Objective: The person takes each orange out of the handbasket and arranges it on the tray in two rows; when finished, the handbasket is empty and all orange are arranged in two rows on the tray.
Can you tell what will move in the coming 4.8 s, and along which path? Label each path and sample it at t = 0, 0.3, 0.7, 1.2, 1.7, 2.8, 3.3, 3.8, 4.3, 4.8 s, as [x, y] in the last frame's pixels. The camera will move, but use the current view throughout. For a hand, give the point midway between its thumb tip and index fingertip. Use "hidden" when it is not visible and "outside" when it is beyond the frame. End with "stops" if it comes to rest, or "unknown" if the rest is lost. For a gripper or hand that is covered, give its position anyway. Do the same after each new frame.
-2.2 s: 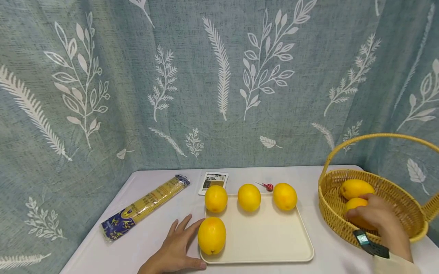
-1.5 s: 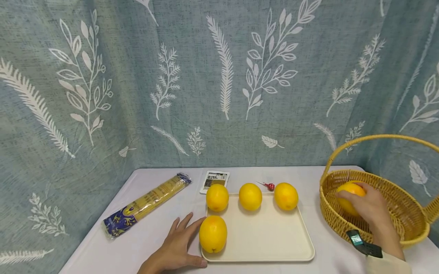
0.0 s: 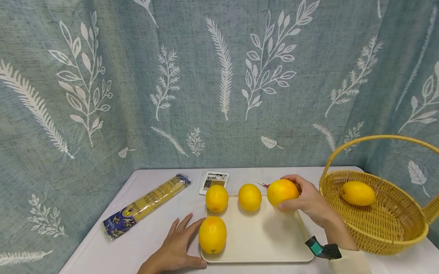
orange: [283, 194] [269, 207] [260, 224] [254, 230] stops
right hand: [268, 190] [256, 204] [250, 218] [244, 226] [242, 229] [239, 226] [242, 221] [266, 195] [321, 174] [339, 174]

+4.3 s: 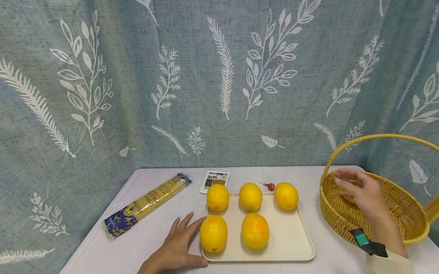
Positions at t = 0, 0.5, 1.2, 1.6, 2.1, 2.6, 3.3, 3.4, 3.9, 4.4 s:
orange: [359, 193] [359, 193] [359, 197] [360, 200] [357, 200] [358, 194] [343, 178] [337, 179] [310, 187] [292, 208]
right hand: [322, 173] [340, 173] unknown

